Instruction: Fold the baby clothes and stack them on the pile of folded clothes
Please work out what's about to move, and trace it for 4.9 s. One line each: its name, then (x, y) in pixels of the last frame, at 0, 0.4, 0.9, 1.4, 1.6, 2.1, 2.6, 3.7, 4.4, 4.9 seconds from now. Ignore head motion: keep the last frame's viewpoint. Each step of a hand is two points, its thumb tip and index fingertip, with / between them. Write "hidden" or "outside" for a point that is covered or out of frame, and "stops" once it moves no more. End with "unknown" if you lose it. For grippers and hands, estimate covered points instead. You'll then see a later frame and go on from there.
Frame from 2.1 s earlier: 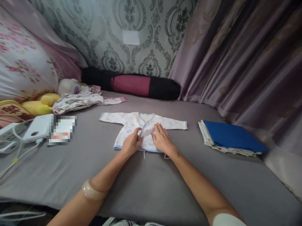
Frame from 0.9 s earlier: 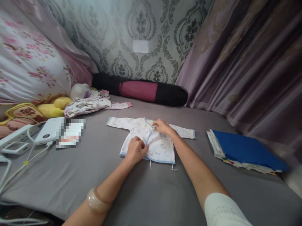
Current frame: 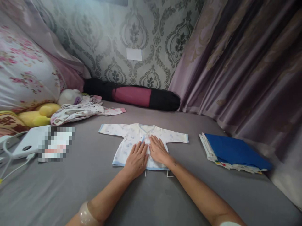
left hand: (147, 155)/(148, 146) (147, 156)/(148, 146) (146, 153)/(142, 142) (143, 153)/(134, 142) (142, 153)/(134, 142) (145, 151)/(143, 140) (147, 159)/(143, 145) (141, 144)/(142, 138) (161, 138)/(163, 134) (166, 139)/(165, 131)
right hand: (150, 146)/(150, 138) (149, 136)/(151, 129) (143, 132)/(143, 126) (134, 132)/(132, 126) (134, 131)/(133, 125) (148, 135)/(148, 129) (149, 158)/(148, 146) (164, 135)/(162, 138) (184, 137)/(185, 136) (184, 128)/(183, 128)

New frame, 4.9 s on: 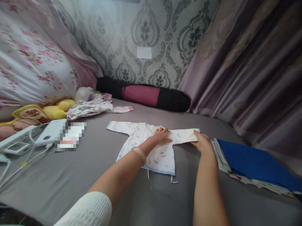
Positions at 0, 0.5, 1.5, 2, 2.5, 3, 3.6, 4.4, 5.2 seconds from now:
left hand: (172, 141)/(171, 133) (173, 143)/(170, 132) (148, 143)/(145, 134) (147, 145)/(144, 136) (146, 140)/(144, 137) (145, 141)/(144, 137) (143, 135)/(144, 133) (111, 124)/(109, 123) (112, 124)/(109, 124)
right hand: (192, 131)/(192, 131) (181, 126)/(179, 124) (151, 134)/(151, 128) (147, 134)/(147, 129) (150, 134)/(150, 128) (153, 134)/(156, 128) (159, 135)/(164, 129) (158, 132)/(163, 127) (133, 129)/(138, 123)

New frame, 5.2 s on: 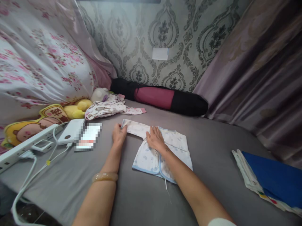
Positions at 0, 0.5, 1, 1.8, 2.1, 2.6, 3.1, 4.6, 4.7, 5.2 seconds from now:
left hand: (126, 126)/(123, 127) (127, 120)/(126, 122) (149, 121)/(146, 122) (156, 132)/(160, 128) (161, 138)/(160, 132) (163, 137)/(161, 130) (162, 138)/(160, 131) (161, 171)/(162, 155) (161, 171)/(162, 155) (162, 180)/(163, 166)
right hand: (147, 133)/(151, 127) (143, 133)/(148, 127) (174, 131)/(168, 132) (172, 136)/(171, 130) (164, 142)/(163, 134) (168, 140)/(168, 133) (170, 140)/(173, 134) (165, 173)/(163, 157) (165, 173)/(163, 157) (167, 175)/(164, 160)

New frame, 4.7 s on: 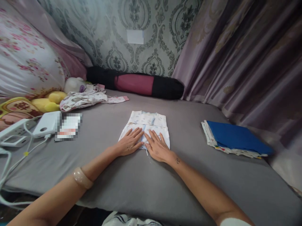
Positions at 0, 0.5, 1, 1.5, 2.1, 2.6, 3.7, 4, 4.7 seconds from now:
white baby shirt with blue trim: (146, 130) (146, 130) (145, 131) (146, 129) (146, 129) (149, 127) (150, 123) stops
left hand: (144, 143)/(145, 132) (143, 148)/(145, 139) (142, 149)/(142, 149) (144, 144)/(144, 142) (139, 144)/(146, 142) (141, 133)/(145, 132) (146, 117)/(147, 118) (145, 116)/(147, 117) (147, 119)/(148, 116)
right hand: (146, 144)/(145, 133) (148, 145)/(147, 135) (149, 150)/(147, 148) (155, 144)/(152, 145) (171, 148)/(159, 143) (171, 139)/(162, 135) (168, 120)/(167, 121) (168, 120)/(167, 120) (152, 119)/(151, 114)

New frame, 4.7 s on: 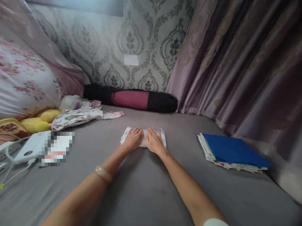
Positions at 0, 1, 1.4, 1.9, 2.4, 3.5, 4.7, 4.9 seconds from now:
left hand: (142, 135)/(143, 132) (137, 135)/(135, 130) (132, 134)/(130, 129) (131, 134)/(128, 129) (138, 137)/(136, 131) (143, 137)/(144, 133) (123, 128)/(126, 126) (122, 128)/(125, 126)
right hand: (148, 135)/(147, 129) (150, 137)/(152, 131) (157, 137)/(160, 131) (158, 136)/(162, 130) (150, 138)/(152, 132) (145, 138)/(146, 133) (131, 136)/(133, 130) (131, 136)/(133, 130)

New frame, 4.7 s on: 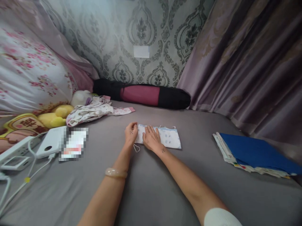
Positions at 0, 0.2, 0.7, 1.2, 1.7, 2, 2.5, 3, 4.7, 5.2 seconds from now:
white baby shirt with blue trim: (158, 136) (158, 136) (158, 137) (158, 137) (157, 137) (157, 137) (157, 136) (156, 136) (156, 136) (160, 124)
left hand: (135, 125)/(138, 123) (135, 125)/(137, 123) (133, 125)/(135, 123) (133, 124)/(136, 123) (151, 132)/(152, 129) (152, 135)/(152, 131) (154, 134)/(152, 129) (152, 132)/(151, 127) (144, 128)/(145, 126) (147, 117)/(147, 115)
right hand: (144, 134)/(145, 127) (144, 134)/(145, 128) (138, 131)/(139, 125) (137, 132)/(138, 126) (155, 135)/(154, 128) (155, 135)/(153, 129) (161, 135)/(161, 128) (164, 133)/(164, 127) unknown

